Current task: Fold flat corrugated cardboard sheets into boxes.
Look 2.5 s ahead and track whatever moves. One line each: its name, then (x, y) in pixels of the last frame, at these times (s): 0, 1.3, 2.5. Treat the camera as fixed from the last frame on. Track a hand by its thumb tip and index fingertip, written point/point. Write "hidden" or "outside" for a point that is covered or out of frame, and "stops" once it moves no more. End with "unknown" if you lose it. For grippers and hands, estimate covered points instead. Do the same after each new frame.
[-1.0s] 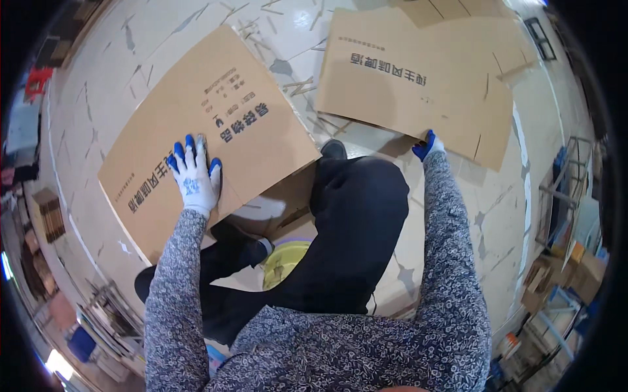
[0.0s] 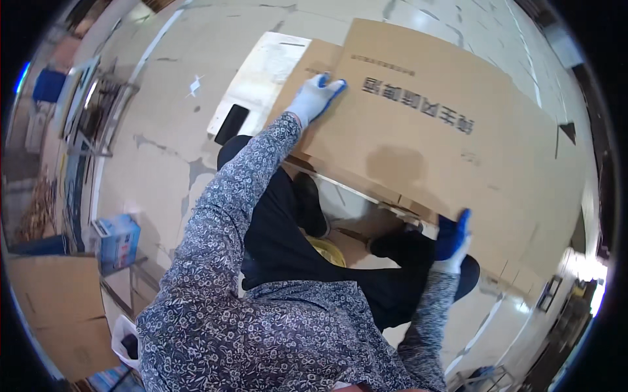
brown corrugated cardboard sheet with printed Chinese text: (459, 152) (426, 174) (403, 138)
left hand: (339, 77)/(331, 76) (363, 117)/(358, 86) (383, 148)/(384, 117)
right hand: (469, 215)/(463, 202) (403, 191)/(382, 203) (415, 200)/(430, 183)

